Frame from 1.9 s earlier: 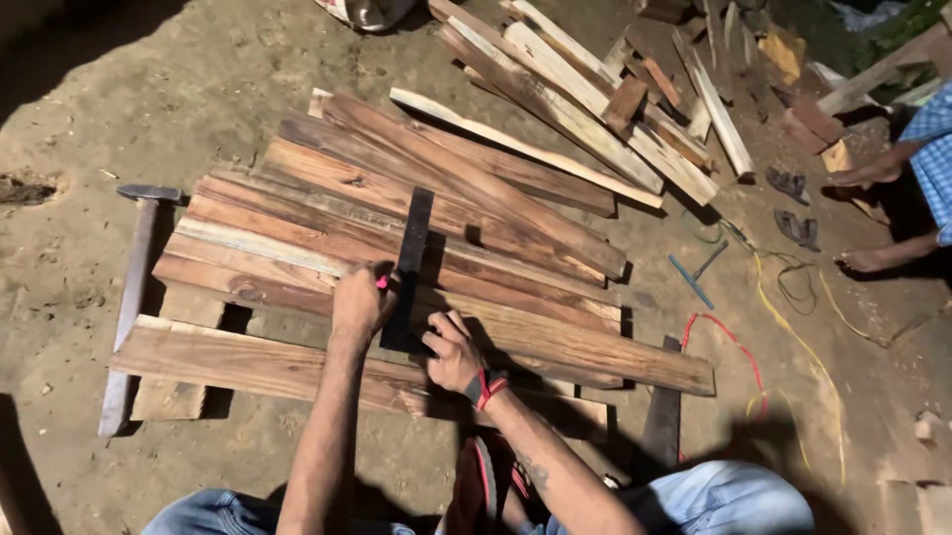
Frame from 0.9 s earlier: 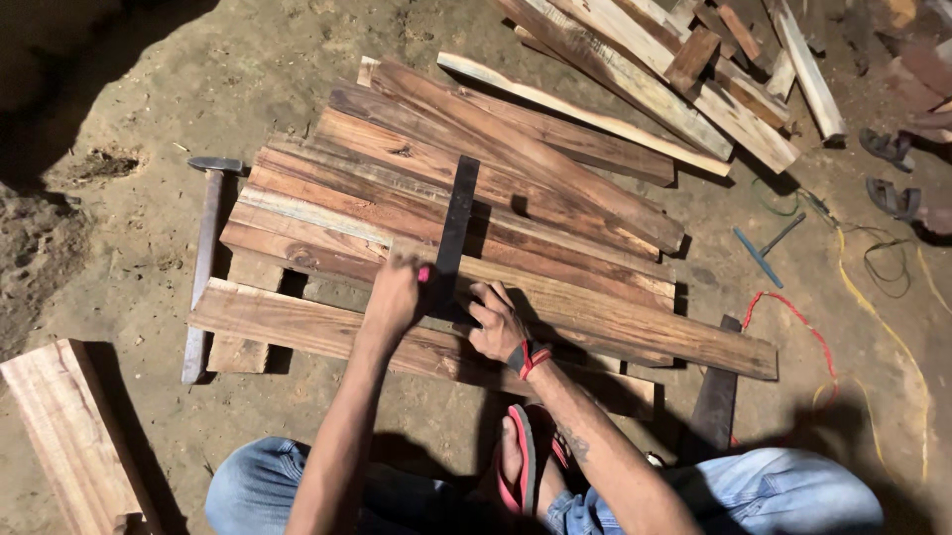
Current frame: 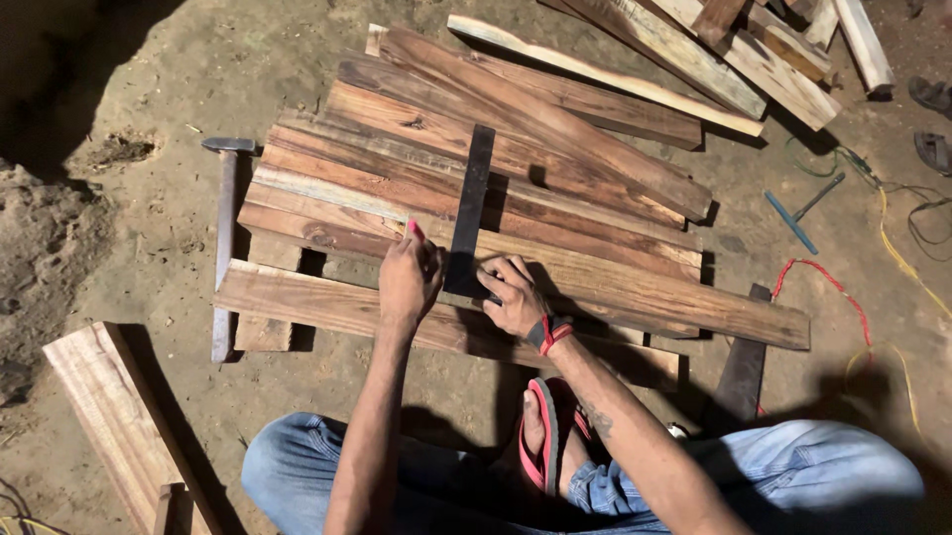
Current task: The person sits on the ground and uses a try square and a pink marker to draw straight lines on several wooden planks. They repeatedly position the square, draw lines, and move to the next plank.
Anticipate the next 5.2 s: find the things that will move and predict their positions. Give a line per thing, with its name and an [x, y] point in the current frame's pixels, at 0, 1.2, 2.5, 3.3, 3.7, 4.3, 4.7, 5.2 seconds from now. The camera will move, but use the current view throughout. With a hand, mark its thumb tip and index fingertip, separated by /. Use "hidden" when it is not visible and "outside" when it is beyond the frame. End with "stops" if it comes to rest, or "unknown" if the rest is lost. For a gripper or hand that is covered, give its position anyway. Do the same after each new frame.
black metal try square: [469, 215] [469, 217] [458, 217] [459, 212] [461, 209] [430, 265] [483, 301] [429, 394]
pen with pink cap: [416, 235] [407, 317] [392, 325] [431, 253] [434, 230] [416, 380] [520, 354] [667, 300]
left hand: [442, 247]/[430, 250] [430, 308]/[425, 297] [406, 306]/[401, 295] [440, 260]/[432, 256] [445, 230]/[439, 228] [454, 378]/[449, 356] [498, 423]/[493, 379] [453, 423]/[434, 389]
right hand: [488, 301]/[479, 274] [480, 305]/[473, 273] [469, 304]/[461, 271] [479, 301]/[471, 280] [485, 302]/[484, 291] [458, 368]/[454, 338] [538, 344]/[537, 336] [665, 307]/[674, 278]

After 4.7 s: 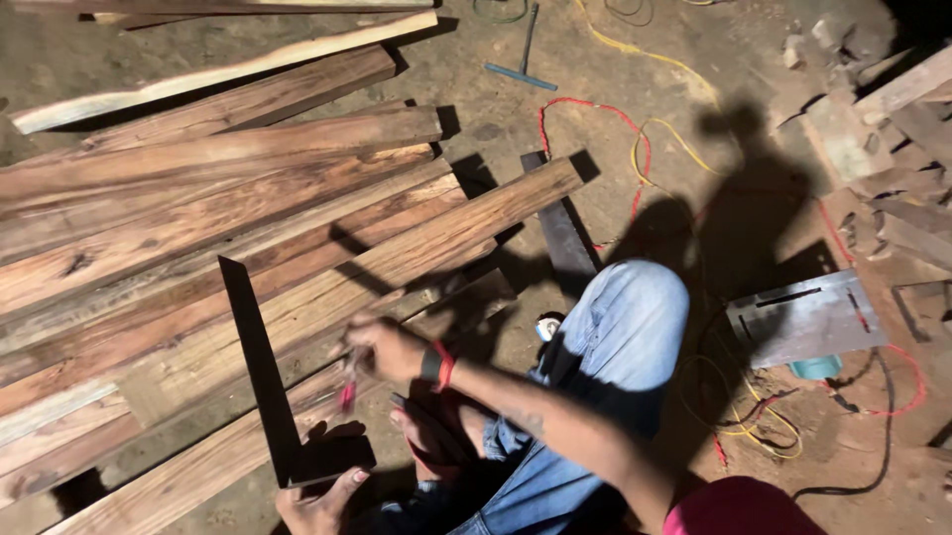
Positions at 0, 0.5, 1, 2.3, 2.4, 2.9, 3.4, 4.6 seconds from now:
black metal try square: [262, 379] [297, 487] [223, 456] [334, 245] stops
pen with pink cap: [351, 382] [444, 228] [362, 270] [539, 171] [537, 173] [527, 177] [456, 199] [369, 224]
long brown wooden plank: [364, 282] [382, 271] [289, 309] [158, 389] stops
left hand: [364, 465]/[333, 432] [340, 490]/[300, 478] [325, 480]/[283, 475] [359, 332]/[350, 308] stops
right hand: [363, 358]/[354, 354] [448, 234]/[432, 207] [365, 292]/[335, 251] [503, 184]/[500, 169] [500, 185]/[498, 170] [491, 189]/[487, 174] [434, 203]/[425, 219] [347, 234]/[343, 230]

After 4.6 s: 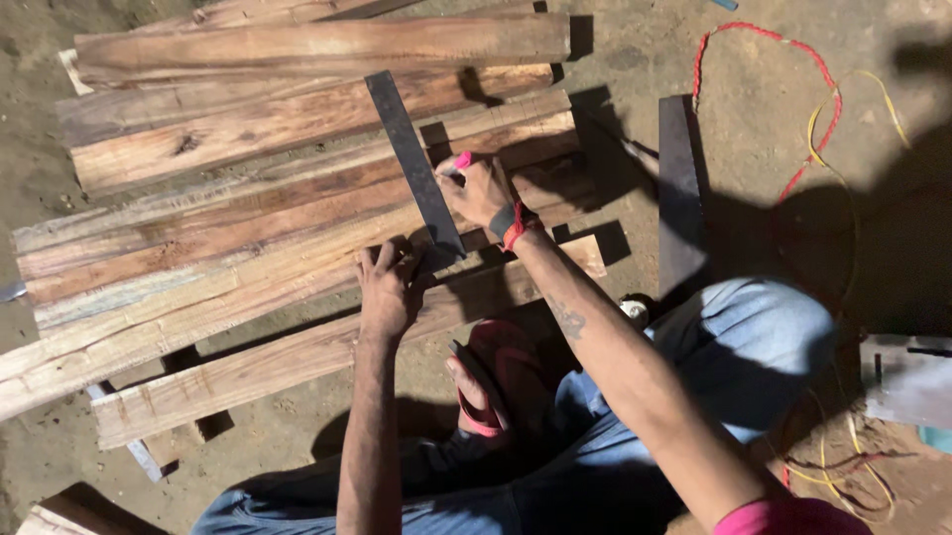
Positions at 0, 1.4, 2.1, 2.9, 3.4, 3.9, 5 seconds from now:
black metal try square: [418, 174] [440, 169] [441, 164] [440, 166] [441, 161] [440, 163] [450, 160]
pen with pink cap: [460, 166] [549, 183] [550, 181] [492, 188] [510, 208] [528, 233] [553, 201]
left hand: [432, 280]/[424, 250] [452, 270]/[447, 240] [449, 272]/[447, 241] [450, 262]/[449, 232] [453, 265]/[450, 233] [453, 266]/[450, 233] [462, 263]/[455, 233]
right hand: [433, 174]/[431, 168] [520, 189]/[519, 178] [520, 187]/[519, 176] [465, 178]/[460, 167] [475, 205]/[473, 201] [511, 236]/[508, 234] [531, 200]/[527, 193]

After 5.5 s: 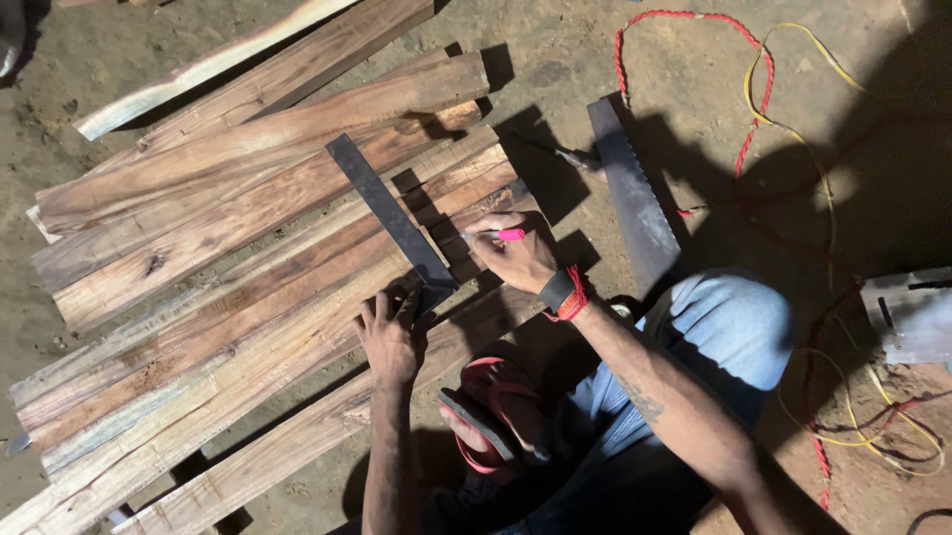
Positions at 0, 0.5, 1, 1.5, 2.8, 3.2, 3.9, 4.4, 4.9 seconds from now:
black metal try square: [396, 220] [395, 221] [393, 218] [394, 218] [389, 227] [213, 460] [207, 438] [202, 421] [314, 279]
pen with pink cap: [497, 235] [487, 224] [477, 224] [473, 223] [496, 256] [422, 257] [269, 323] [346, 353] [451, 242]
long brown wooden plank: [220, 394] [220, 394] [220, 394] [220, 394] [220, 394] [220, 394] [260, 311] [253, 384] [220, 423]
left hand: [430, 314]/[418, 286] [430, 315]/[418, 282] [427, 313]/[421, 283] [423, 315]/[419, 285] [417, 319]/[407, 294] [343, 466]/[313, 468] unknown
right hand: [473, 239]/[471, 234] [464, 226]/[457, 218] [458, 224]/[447, 213] [454, 222]/[443, 211] [483, 269]/[485, 264] [440, 266]/[435, 262] [280, 337]/[243, 296] [371, 333]/[328, 320] [455, 255]/[444, 222]

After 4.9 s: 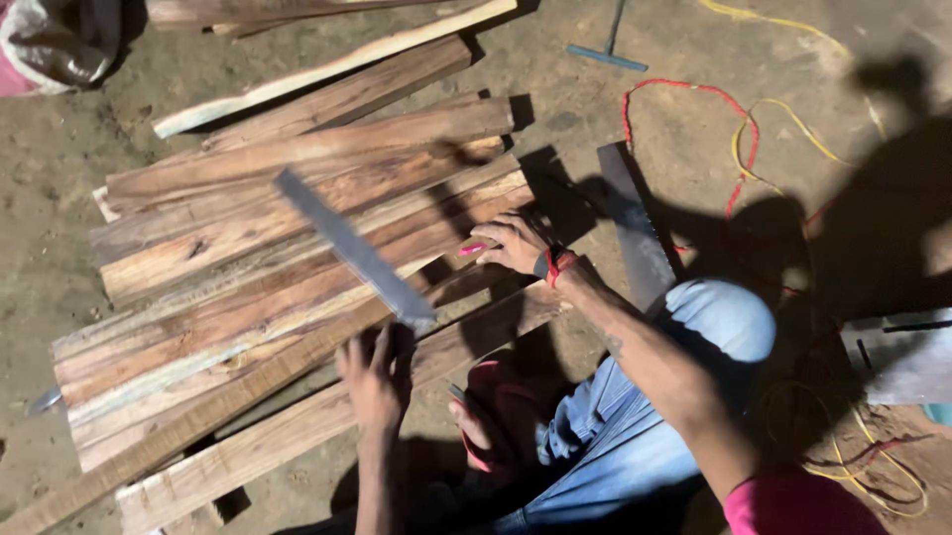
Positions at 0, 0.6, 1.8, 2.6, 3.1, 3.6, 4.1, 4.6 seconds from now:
black metal try square: [360, 259] [406, 236] [401, 236] [403, 234] [405, 236] [411, 230] [419, 221] [420, 221]
pen with pink cap: [476, 248] [460, 265] [464, 214] [473, 277] [474, 281] [501, 244] [509, 231] [502, 239]
left hand: [407, 346]/[392, 321] [428, 326]/[419, 295] [423, 320]/[419, 294] [424, 318]/[421, 291] [429, 323]/[422, 289] [433, 322]/[427, 286] [444, 319]/[440, 283] [448, 319]/[439, 285]
right hand: [478, 260]/[471, 230] [462, 279]/[452, 243] [444, 235]/[448, 235] [452, 287]/[451, 281] [456, 284]/[455, 279] [476, 241]/[472, 231] [489, 226]/[487, 215] [481, 238]/[475, 228]

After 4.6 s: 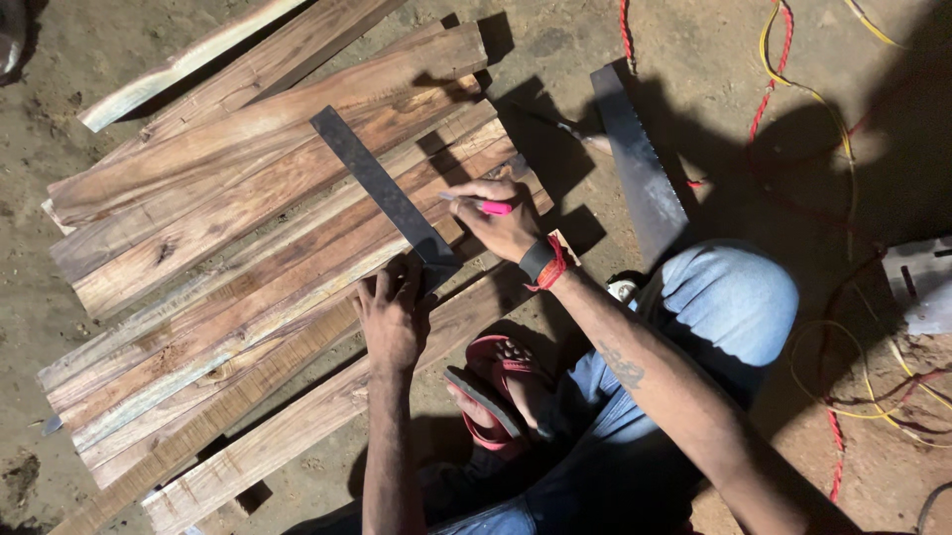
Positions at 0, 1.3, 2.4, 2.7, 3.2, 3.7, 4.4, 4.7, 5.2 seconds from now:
black metal try square: [387, 195] [386, 194] [325, 227] [253, 310] [282, 333] [375, 378] [420, 195] [526, 131] [547, 109]
pen with pink cap: [482, 204] [485, 245] [493, 201] [457, 286] [428, 321] [413, 345] [325, 398] [323, 390] [368, 266]
long brown wooden plank: [250, 394] [250, 394] [250, 394] [264, 448] [253, 460] [253, 460] [292, 417] [268, 419] [332, 298]
left hand: [434, 298]/[419, 263] [433, 297]/[418, 260] [398, 313]/[364, 288] [377, 351]/[331, 345] [407, 378]/[353, 374] [383, 427]/[340, 395] [302, 415]/[292, 382] [316, 417]/[309, 368] [360, 284]/[349, 270]
right hand: [457, 207]/[450, 195] [465, 257]/[463, 253] [470, 206]/[458, 193] [436, 275]/[427, 263] [397, 330]/[369, 340] [399, 363]/[417, 387] [454, 287]/[479, 272] [519, 215]/[540, 211] [539, 209]/[544, 206]

